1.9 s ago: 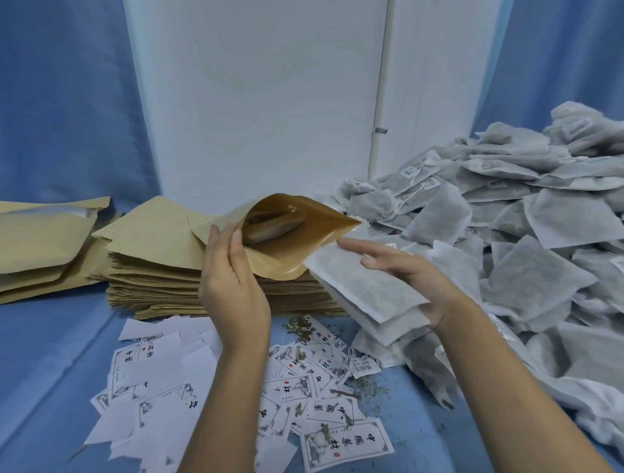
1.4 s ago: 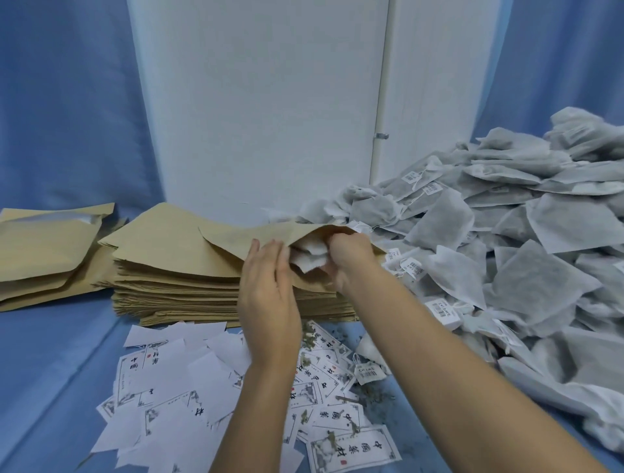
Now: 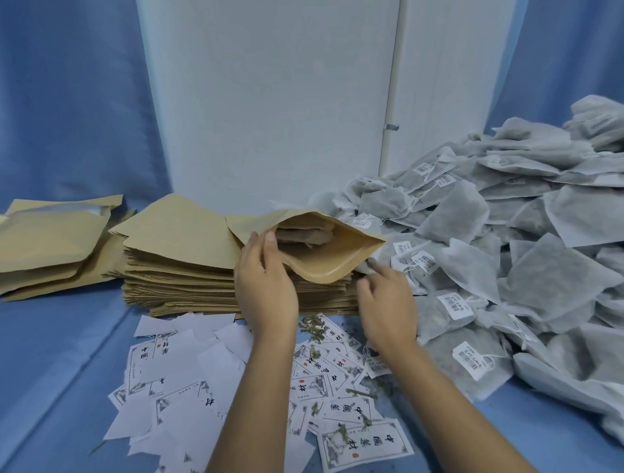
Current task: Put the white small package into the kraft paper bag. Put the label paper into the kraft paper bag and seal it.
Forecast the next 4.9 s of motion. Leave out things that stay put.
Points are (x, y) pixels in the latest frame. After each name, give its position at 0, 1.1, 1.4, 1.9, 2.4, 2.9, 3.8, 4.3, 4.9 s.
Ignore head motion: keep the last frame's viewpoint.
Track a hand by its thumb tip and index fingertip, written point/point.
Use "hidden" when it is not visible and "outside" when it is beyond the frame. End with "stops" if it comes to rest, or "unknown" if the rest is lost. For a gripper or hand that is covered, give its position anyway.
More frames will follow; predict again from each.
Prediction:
kraft paper bag: (297, 244) (299, 245) (298, 245) (294, 238) (289, 236) (291, 237) (285, 247) (284, 246) (281, 252)
small white sachet: (371, 267) (369, 276) (363, 276) (308, 260) hidden hidden hidden hidden hidden
printed paper label: hidden hidden hidden hidden hidden hidden (250, 345) (252, 289) (296, 270)
left hand: (264, 235)/(268, 227) (257, 235)/(268, 229) (260, 234)/(269, 229) (269, 237)/(279, 233) (268, 239)/(276, 230) (266, 240)/(275, 232) (232, 247)/(234, 234) (229, 246)/(234, 235) (247, 261)/(251, 271)
right hand: (363, 276)/(350, 280) (377, 292)/(367, 263) (377, 266)/(358, 263) (332, 264)/(315, 256) (293, 248)/(292, 251) (308, 254)/(303, 254) (240, 369)/(250, 332) (267, 289)/(264, 279) (311, 263)/(310, 260)

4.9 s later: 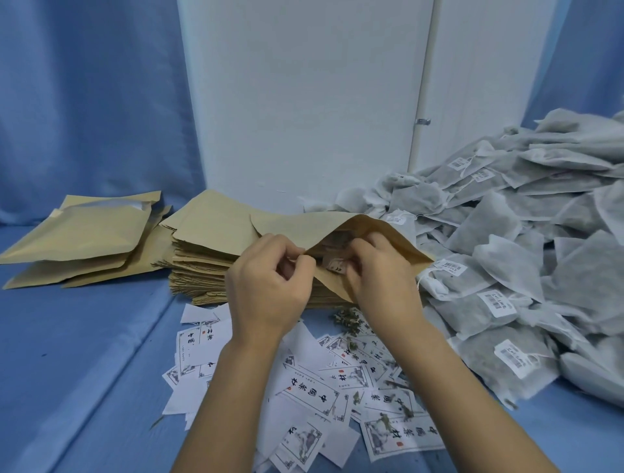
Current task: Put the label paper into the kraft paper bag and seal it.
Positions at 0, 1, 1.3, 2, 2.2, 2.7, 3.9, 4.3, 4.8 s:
kraft paper bag: (327, 244) (329, 245) (331, 240) (341, 243) (340, 242) (338, 242) (328, 244) (322, 241) (306, 245)
left hand: (296, 252)/(298, 263) (297, 251)/(303, 259) (287, 235)/(295, 246) (330, 274)/(330, 284) (327, 270)/(321, 281) (323, 269)/(313, 278) (307, 268)/(304, 281) (287, 252)/(287, 265) (320, 262)/(324, 278)
right hand: (351, 257)/(349, 254) (328, 260)/(322, 274) (306, 257)/(310, 315) (329, 273)/(329, 282) (334, 267)/(345, 282) (334, 265)/(346, 281) (347, 264)/(357, 276) (338, 266)/(347, 276) (327, 264)/(333, 275)

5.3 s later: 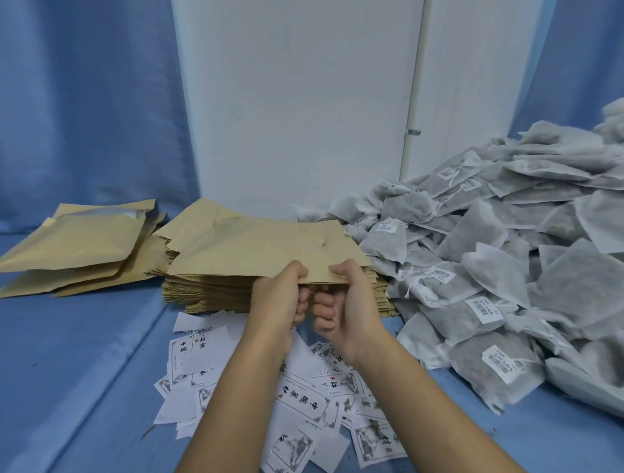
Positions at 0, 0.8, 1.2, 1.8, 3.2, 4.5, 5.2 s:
kraft paper bag: (268, 250) (255, 248) (254, 246) (274, 252) (322, 252) (282, 250) (226, 231)
left hand: (306, 271)/(302, 283) (308, 280)/(307, 295) (298, 273)/(303, 291) (303, 274)/(304, 293) (305, 275)/(304, 295) (283, 274)/(281, 284) (214, 247)/(198, 226)
right hand: (324, 271)/(323, 289) (309, 284)/(310, 296) (316, 277)/(328, 293) (317, 276)/(324, 294) (325, 276)/(337, 288) (342, 283)/(353, 289) (292, 252)/(282, 251)

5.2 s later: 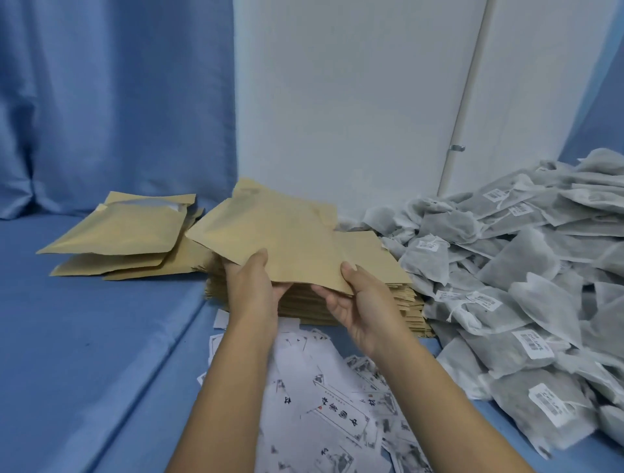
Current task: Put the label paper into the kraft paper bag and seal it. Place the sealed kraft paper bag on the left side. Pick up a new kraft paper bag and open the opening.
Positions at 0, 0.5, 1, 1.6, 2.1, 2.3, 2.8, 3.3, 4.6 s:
kraft paper bag: (273, 236) (162, 214) (164, 223) stops
kraft paper bag: (361, 254) (361, 254) (361, 254) (303, 252) (325, 250) (325, 258) (324, 258) (326, 257) (346, 210)
left hand: (264, 252)/(250, 229) (149, 195)/(168, 192) (195, 240)/(206, 226) (234, 240)/(249, 234) (340, 286)/(359, 257) (350, 292)/(358, 275) (346, 294)/(359, 265) (348, 287)/(361, 255) (330, 257)/(329, 259)
right hand: (339, 264)/(328, 262) (249, 182)/(252, 206) (247, 259)/(274, 252) (296, 285)/(269, 258) (348, 289)/(355, 284) (355, 300)/(356, 295) (353, 301)/(361, 296) (350, 295)/(358, 289) (343, 289)/(332, 239)

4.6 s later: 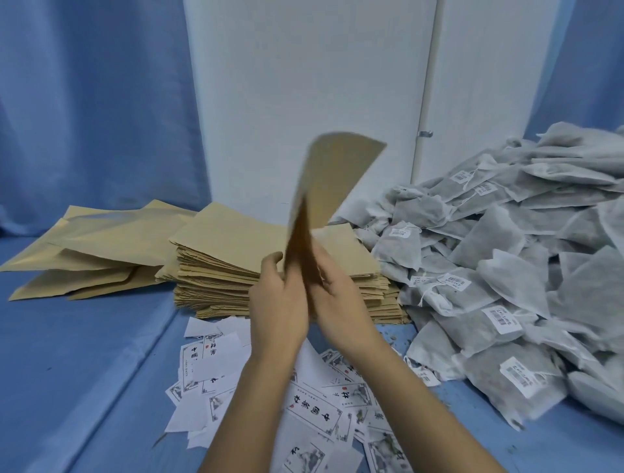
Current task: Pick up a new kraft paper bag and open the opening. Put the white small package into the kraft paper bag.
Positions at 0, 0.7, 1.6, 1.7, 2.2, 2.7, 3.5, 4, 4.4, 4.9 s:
kraft paper bag: (320, 205) (293, 251) (304, 251) (304, 252) (301, 258) (303, 255) (343, 238) (410, 236) (407, 237) (389, 232)
left hand: (291, 252)/(293, 255) (295, 293)/(297, 283) (273, 254)/(273, 226) (278, 256)/(281, 228) (234, 284)/(232, 240) (278, 260)/(263, 229) (278, 236)/(281, 218) (350, 236)/(354, 216) (344, 237)/(356, 220) (328, 237)/(332, 228)
right hand: (309, 284)/(293, 234) (345, 278)/(325, 239) (348, 273)/(341, 236) (350, 272)/(343, 236) (374, 291)/(357, 246) (357, 267)/(350, 240) (407, 266)/(389, 260) (408, 319)/(423, 292) (429, 307)/(430, 264) (446, 298)/(479, 275)

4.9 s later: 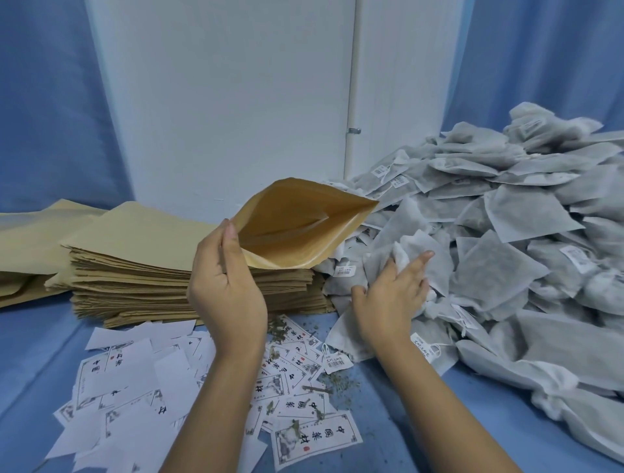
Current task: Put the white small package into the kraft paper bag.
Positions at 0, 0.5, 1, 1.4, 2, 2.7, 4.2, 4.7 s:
kraft paper bag: (297, 224) (292, 223) (275, 220) (263, 219) (259, 215) (239, 242) (264, 237) (269, 236)
bunch of white sachets: (402, 261) (384, 255) (311, 290) (319, 285) (311, 299) (313, 240) (276, 253) (269, 240)
left hand: (224, 231)/(234, 222) (215, 230)/(230, 225) (197, 232)/(215, 227) (186, 230)/(205, 223) (180, 229)/(200, 222) (226, 243)/(231, 235) (248, 247)/(255, 238) (251, 241)/(247, 225)
right hand: (362, 285)/(391, 262) (366, 285)/(382, 248) (315, 273)/(317, 257) (322, 274)/(366, 254) (313, 297)/(335, 289) (325, 245)/(326, 219) (278, 249)/(279, 256) (308, 230)/(310, 240)

